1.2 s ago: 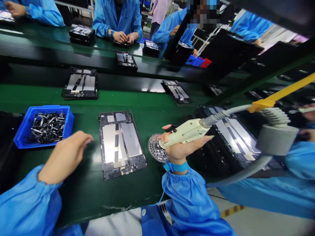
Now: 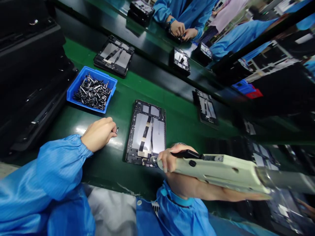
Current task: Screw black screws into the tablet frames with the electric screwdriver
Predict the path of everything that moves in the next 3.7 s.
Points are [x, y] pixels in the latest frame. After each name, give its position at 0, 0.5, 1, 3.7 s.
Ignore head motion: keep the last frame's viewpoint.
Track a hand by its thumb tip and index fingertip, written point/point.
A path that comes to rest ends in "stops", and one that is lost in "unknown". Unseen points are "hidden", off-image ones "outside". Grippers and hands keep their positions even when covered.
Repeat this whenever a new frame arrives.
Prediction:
small metal bracket: [117, 130] [153, 149] [147, 126] [137, 100]
left hand: [114, 133]/[112, 135] [150, 145]/[154, 151] [150, 126]/[145, 127] [133, 99]/[135, 101]

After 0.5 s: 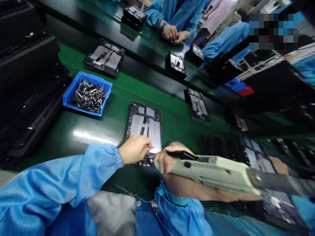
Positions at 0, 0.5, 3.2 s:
small metal bracket: [150, 149] [144, 127] [133, 102]
left hand: [147, 146]/[151, 151] [146, 127]/[142, 128] [130, 101]/[131, 103]

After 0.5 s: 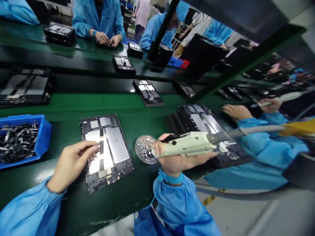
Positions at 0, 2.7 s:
small metal bracket: [98, 147] [89, 122]
left hand: [98, 147]/[99, 148] [84, 123]/[87, 123]

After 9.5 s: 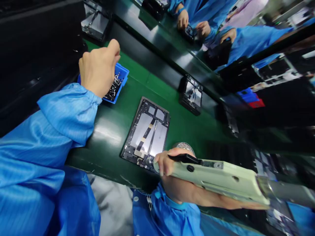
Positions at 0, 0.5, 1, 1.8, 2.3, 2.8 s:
pale green electric screwdriver: hidden hidden [265, 173] [250, 158] [245, 137] [240, 110]
small metal bracket: hidden [160, 138] [162, 119] [145, 92] [142, 97] [143, 98]
left hand: [119, 59]/[118, 55] [158, 139]/[159, 142] [161, 120]/[158, 119] [148, 91]/[142, 89] [142, 94]/[140, 96] [140, 97]/[140, 99]

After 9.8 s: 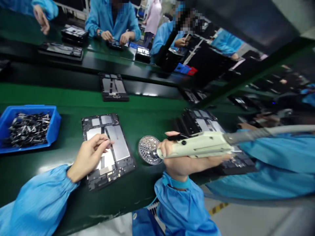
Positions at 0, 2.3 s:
pale green electric screwdriver: [196, 146] [96, 98]
left hand: [110, 140]/[109, 142] [94, 122]/[96, 123]
right hand: [223, 150]/[173, 137] [112, 86]/[85, 99]

